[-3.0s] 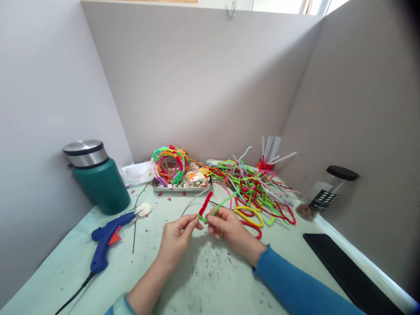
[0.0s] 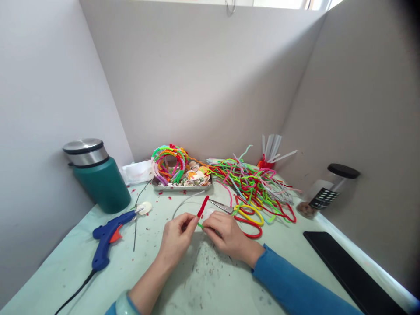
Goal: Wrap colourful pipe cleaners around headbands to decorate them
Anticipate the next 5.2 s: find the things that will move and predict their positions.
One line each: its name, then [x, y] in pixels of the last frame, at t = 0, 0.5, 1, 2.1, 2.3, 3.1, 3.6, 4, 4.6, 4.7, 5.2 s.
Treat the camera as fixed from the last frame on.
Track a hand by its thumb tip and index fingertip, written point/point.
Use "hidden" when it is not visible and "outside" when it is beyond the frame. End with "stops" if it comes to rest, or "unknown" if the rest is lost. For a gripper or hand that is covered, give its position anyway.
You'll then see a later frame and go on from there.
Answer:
thin headband with red-wrapped end: [202, 208] [203, 208] [208, 214] [207, 218] [206, 211] [207, 206] [209, 212] [205, 226] [206, 217] [206, 214] [206, 208]
green pipe cleaner: [201, 223] [201, 223] [201, 223] [207, 213] [215, 199] [202, 217] [204, 222] [207, 227] [204, 214] [207, 209] [202, 218]
left hand: [198, 219]/[199, 226] [197, 219]/[200, 224] [197, 224]/[201, 229] [200, 224]/[202, 224] [197, 221]/[199, 223] [197, 220]/[203, 222] [197, 227]/[203, 229] [200, 230]/[206, 230] [199, 224]/[202, 224] stops
right hand: [207, 229]/[203, 232] [208, 229]/[205, 230] [207, 233]/[205, 234] [214, 219]/[209, 219] [210, 225]/[207, 228] [208, 225]/[205, 228] [210, 225]/[208, 227] [208, 221]/[206, 224] [212, 221]/[206, 218] [211, 224]/[205, 222] [202, 233]/[205, 232]

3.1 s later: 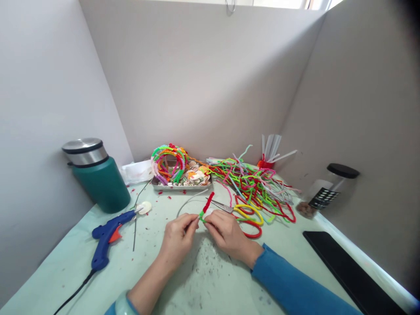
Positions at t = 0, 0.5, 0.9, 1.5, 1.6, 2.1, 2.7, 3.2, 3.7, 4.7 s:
thin headband with red-wrapped end: [207, 206] [209, 212] [204, 226] [206, 217] [206, 214] [205, 208] [207, 203] [208, 208] [203, 205] [208, 215]
green pipe cleaner: [202, 217] [204, 222] [207, 227] [204, 214] [207, 209] [201, 218] [201, 217] [203, 220] [199, 219] [205, 207]
left hand: [197, 220]/[202, 222] [196, 227]/[202, 229] [200, 230]/[206, 230] [199, 224]/[202, 224] [198, 223]/[200, 224] [200, 221]/[199, 232] [197, 223]/[200, 220] [197, 225]/[200, 223] [194, 222]/[200, 222] [200, 225]/[204, 223]
right hand: [207, 225]/[205, 228] [210, 225]/[208, 227] [208, 221]/[206, 223] [212, 221]/[206, 218] [211, 224]/[205, 222] [202, 233]/[204, 232] [207, 229]/[204, 227] [207, 229]/[204, 228] [206, 231]/[203, 232] [214, 217]/[208, 213]

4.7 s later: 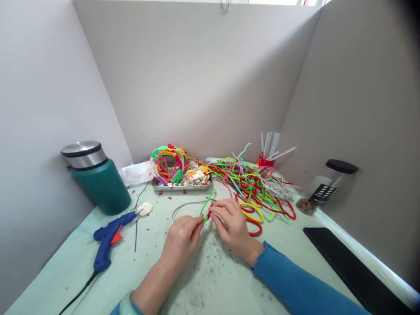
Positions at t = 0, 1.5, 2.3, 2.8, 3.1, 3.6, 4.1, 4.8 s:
thin headband with red-wrapped end: [209, 214] [208, 205] [210, 210] [206, 209] [206, 206] [204, 204] [207, 204] [205, 219]
green pipe cleaner: [205, 207] [202, 217] [206, 218] [201, 210] [203, 215] [201, 216] [203, 216] [206, 227]
right hand: [214, 216]/[209, 212] [207, 228]/[205, 227] [211, 218]/[205, 215] [208, 226]/[207, 229] [206, 227]/[204, 226] [208, 222]/[206, 224] [209, 228]/[207, 229] [210, 219]/[204, 219]

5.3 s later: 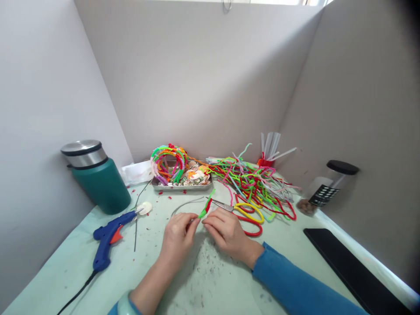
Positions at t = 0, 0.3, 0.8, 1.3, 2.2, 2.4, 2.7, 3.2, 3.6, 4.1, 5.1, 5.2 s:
thin headband with red-wrapped end: [208, 207] [206, 203] [207, 202] [206, 224] [207, 205] [206, 201] [206, 199] [209, 204] [205, 223] [211, 211] [207, 200] [209, 203]
green pipe cleaner: [204, 211] [202, 212] [201, 216] [207, 225] [204, 215] [202, 213] [202, 212] [203, 215] [207, 225] [208, 219] [203, 212] [203, 216]
left hand: [198, 220]/[199, 220] [198, 219]/[199, 223] [196, 219]/[201, 219] [202, 229]/[206, 232] [197, 220]/[199, 226] [197, 219]/[198, 227] [197, 220]/[202, 224] [197, 222]/[202, 221] [201, 229]/[205, 233] [202, 226]/[205, 224] [197, 219]/[202, 223] [196, 221]/[202, 223]
right hand: [208, 226]/[203, 225] [204, 229]/[202, 224] [208, 229]/[205, 229] [210, 219]/[206, 219] [211, 222]/[205, 220] [204, 229]/[202, 222] [208, 221]/[205, 222] [209, 227]/[204, 225] [210, 220]/[204, 218] [213, 214]/[210, 209] [208, 225]/[204, 225] [207, 232]/[204, 231]

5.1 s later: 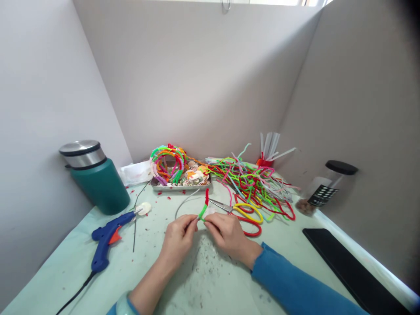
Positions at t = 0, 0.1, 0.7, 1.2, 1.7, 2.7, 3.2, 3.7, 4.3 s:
thin headband with red-wrapped end: [207, 200] [208, 203] [212, 208] [209, 208] [208, 202] [214, 206] [213, 209] [209, 202] [209, 200]
green pipe cleaner: [202, 213] [203, 216] [207, 225] [206, 216] [204, 214] [207, 224] [208, 226] [204, 214] [203, 214]
left hand: [196, 220]/[201, 224] [196, 221]/[201, 223] [201, 230]/[207, 227] [201, 224]/[204, 222] [198, 221]/[201, 226] [201, 228]/[205, 232] [205, 231]/[209, 229] [198, 221]/[199, 224] [197, 222]/[202, 222]
right hand: [207, 225]/[203, 225] [206, 232]/[203, 232] [209, 218]/[205, 218] [215, 214]/[210, 212] [202, 231]/[203, 227] [211, 220]/[208, 221] [209, 219]/[207, 218] [204, 228]/[205, 226] [207, 231]/[205, 232]

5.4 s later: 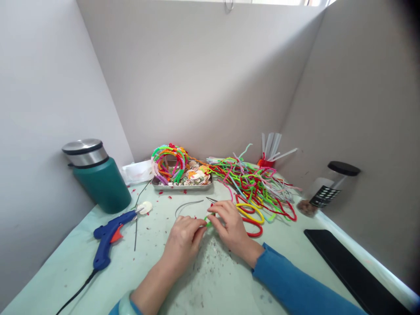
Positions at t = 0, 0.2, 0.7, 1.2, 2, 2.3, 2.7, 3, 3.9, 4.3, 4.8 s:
thin headband with red-wrapped end: [212, 207] [211, 205] [211, 197] [209, 198] [215, 205] [214, 206] [214, 212] [209, 200] [213, 203] [214, 206] [212, 208]
green pipe cleaner: [209, 223] [206, 215] [206, 211] [204, 213] [209, 224] [210, 225] [210, 225] [205, 212] [209, 216] [210, 223] [206, 221]
left hand: [204, 227]/[206, 227] [199, 221]/[201, 224] [201, 221]/[205, 224] [198, 221]/[203, 220] [203, 228]/[206, 234] [204, 231]/[209, 226] [205, 228]/[208, 228] [199, 220]/[201, 225] [199, 224]/[204, 225] [203, 230]/[208, 228] [202, 225]/[204, 225]
right hand: [212, 216]/[209, 214] [212, 219]/[208, 222] [208, 224]/[205, 226] [205, 231]/[207, 232] [209, 220]/[209, 222] [210, 218]/[209, 218] [212, 217]/[210, 213] [207, 225]/[207, 225] [212, 223]/[209, 225] [210, 218]/[211, 222] [214, 217]/[214, 226]

